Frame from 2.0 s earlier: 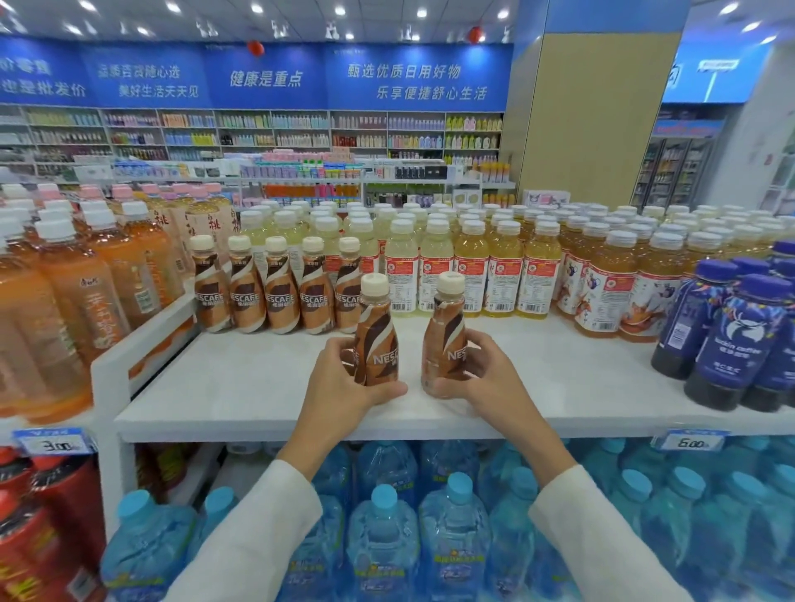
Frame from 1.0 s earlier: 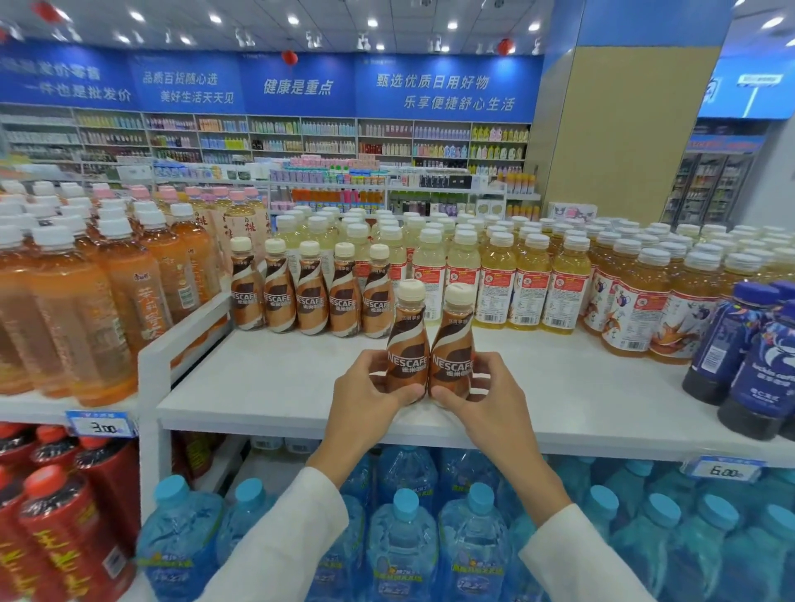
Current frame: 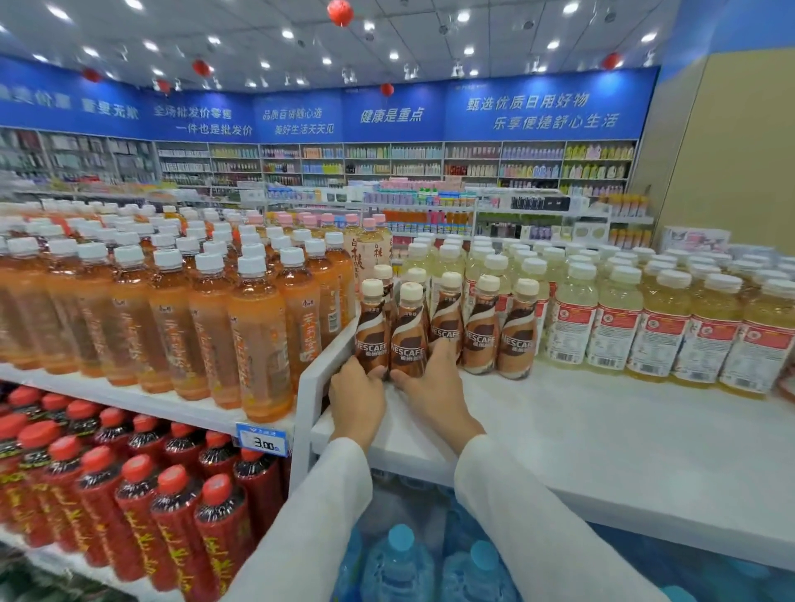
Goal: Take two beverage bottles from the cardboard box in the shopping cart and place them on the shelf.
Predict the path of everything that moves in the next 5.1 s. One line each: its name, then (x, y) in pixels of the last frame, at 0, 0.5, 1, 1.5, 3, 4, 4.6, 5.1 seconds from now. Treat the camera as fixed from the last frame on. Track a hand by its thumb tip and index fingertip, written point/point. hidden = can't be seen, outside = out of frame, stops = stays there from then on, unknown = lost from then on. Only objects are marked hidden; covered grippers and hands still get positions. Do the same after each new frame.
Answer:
right hand: (395, 373)/(422, 349) (389, 367)/(417, 347) (390, 364)/(420, 344) (388, 363)/(420, 341) outside outside outside outside

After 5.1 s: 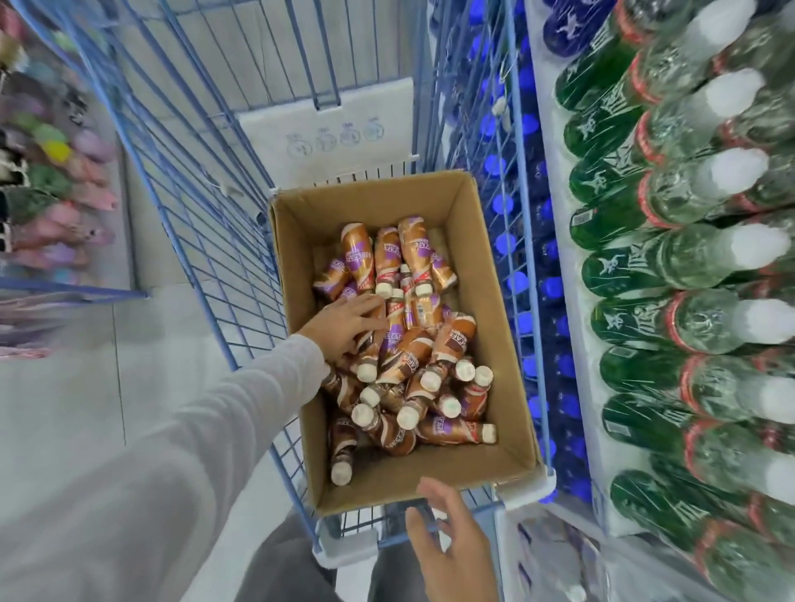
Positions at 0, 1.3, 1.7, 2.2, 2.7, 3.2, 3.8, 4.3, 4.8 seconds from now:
brown Nescafe coffee bottle: (370, 344) (266, 461) (278, 480) outside outside hidden hidden hidden hidden
brown Nescafe coffee bottle: (405, 360) (392, 369) (399, 373) (522, 528) outside hidden hidden hidden hidden
left hand: (351, 341)/(389, 319) (255, 447)/(280, 421) (271, 463)/(297, 432) outside/(394, 512) outside unknown
right hand: (405, 514)/(414, 484) (396, 381)/(381, 350) (376, 388)/(388, 334) (526, 540)/(508, 421) outside unknown

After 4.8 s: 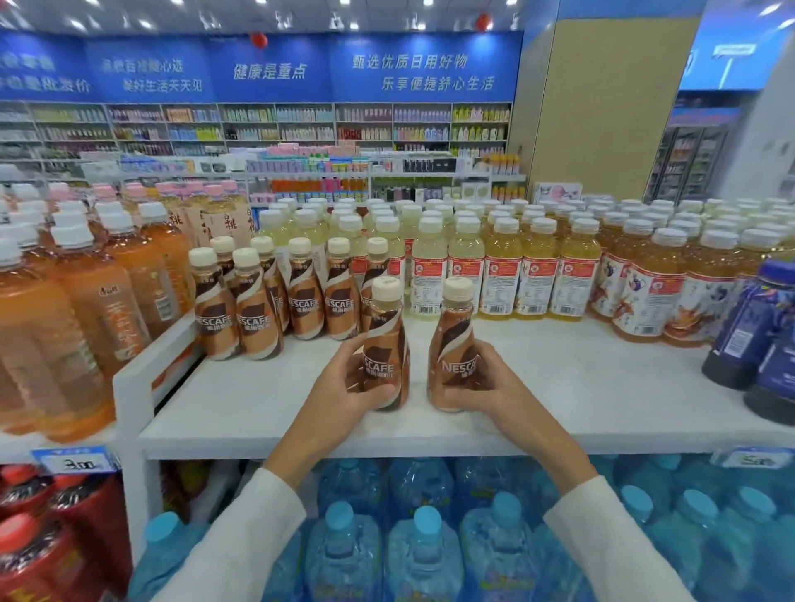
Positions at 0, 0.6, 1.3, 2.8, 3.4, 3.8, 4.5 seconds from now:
brown Nescafe coffee bottle: (384, 348) (387, 345) (294, 327) (285, 302) (281, 303) (282, 303) (278, 326)
brown Nescafe coffee bottle: (452, 346) (445, 345) (342, 329) (329, 303) (328, 302) (326, 303) (324, 325)
left hand: (400, 391)/(378, 342) (416, 389)/(377, 354) (324, 367)/(305, 340) (309, 336)/(279, 331) (308, 333)/(283, 332) (309, 335)/(281, 333) (155, 582)/(138, 554)
right hand: (437, 397)/(447, 346) (426, 392)/(460, 348) (336, 369)/(359, 331) (325, 337)/(343, 309) (322, 337)/(341, 307) (320, 340)/(341, 307) (329, 512)/(331, 461)

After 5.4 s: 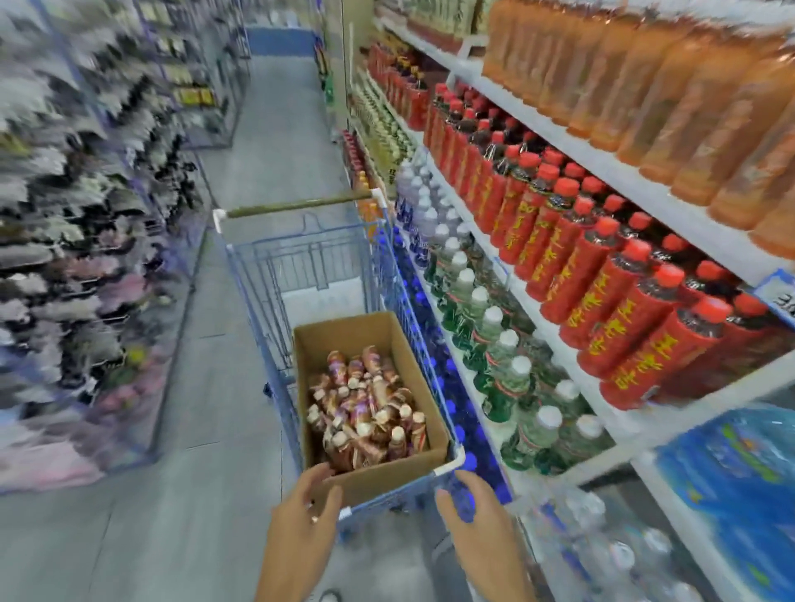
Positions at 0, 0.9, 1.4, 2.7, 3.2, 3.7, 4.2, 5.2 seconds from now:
brown Nescafe coffee bottle: hidden hidden hidden (328, 406) (316, 394) (347, 372) (494, 414) outside
brown Nescafe coffee bottle: hidden (393, 399) (393, 399) (386, 416) (370, 366) (414, 354) (589, 453) hidden
left hand: (340, 488)/(334, 467) (381, 418)/(379, 425) (369, 402)/(371, 438) (320, 382)/(329, 396) (312, 363)/(319, 383) (351, 344)/(362, 353) (519, 380)/(519, 403) unknown
right hand: (438, 501)/(448, 479) (406, 417)/(411, 409) (421, 424)/(423, 417) (389, 420)/(389, 392) (358, 362)/(371, 361) (403, 340)/(410, 343) (576, 445)/(580, 429) unknown

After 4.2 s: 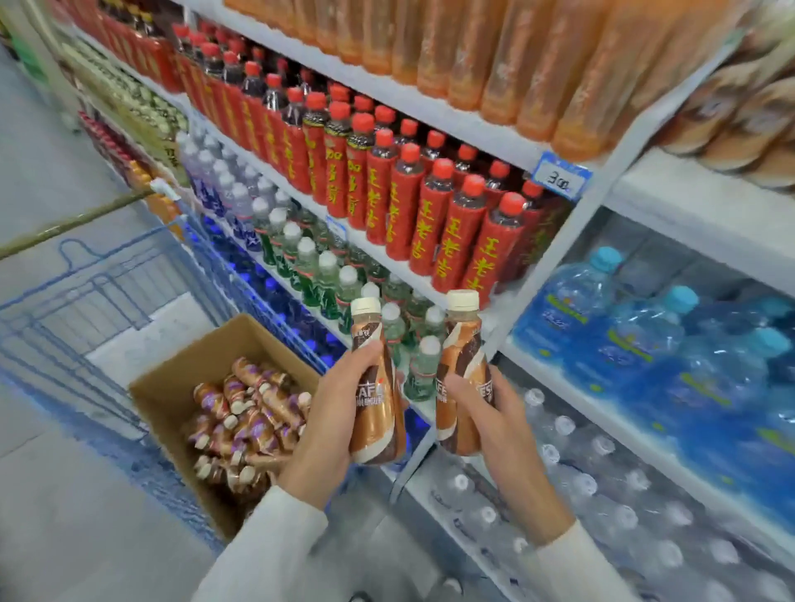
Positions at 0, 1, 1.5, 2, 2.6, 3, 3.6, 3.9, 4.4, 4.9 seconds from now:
brown Nescafe coffee bottle: (373, 385) outside outside outside outside outside outside outside (761, 97) (758, 85)
brown Nescafe coffee bottle: (462, 376) outside outside outside outside outside outside stops
left hand: (380, 343)/(391, 361) outside outside outside outside outside outside/(776, 163) outside/(763, 160) (723, 155)/(681, 134) (711, 145)/(666, 137)
right hand: (449, 377)/(448, 359) outside outside outside outside outside outside stops

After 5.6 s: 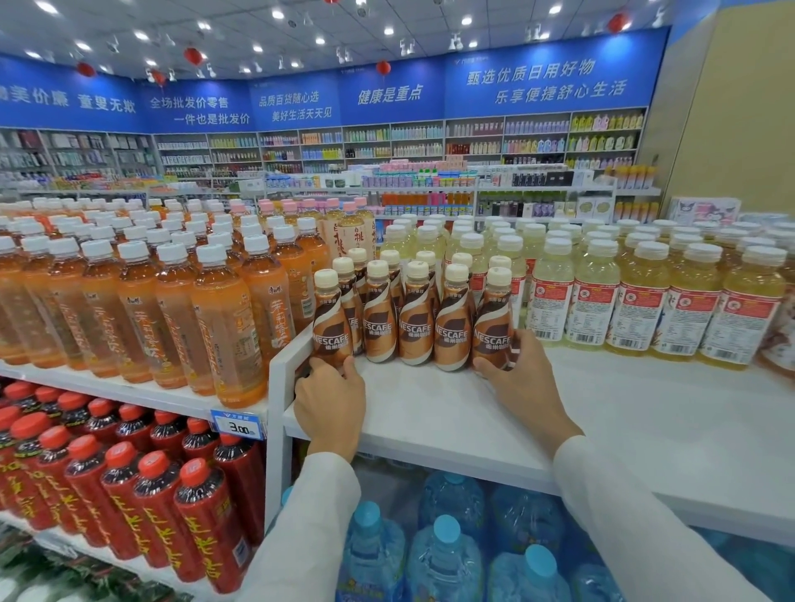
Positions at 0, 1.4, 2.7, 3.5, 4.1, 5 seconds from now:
brown Nescafe coffee bottle: (330, 324) (318, 359) hidden hidden hidden hidden
brown Nescafe coffee bottle: (492, 324) (504, 365) hidden hidden hidden hidden
left hand: (349, 355)/(330, 366) outside outside outside outside outside
right hand: (475, 359)/(504, 332) outside outside outside outside outside

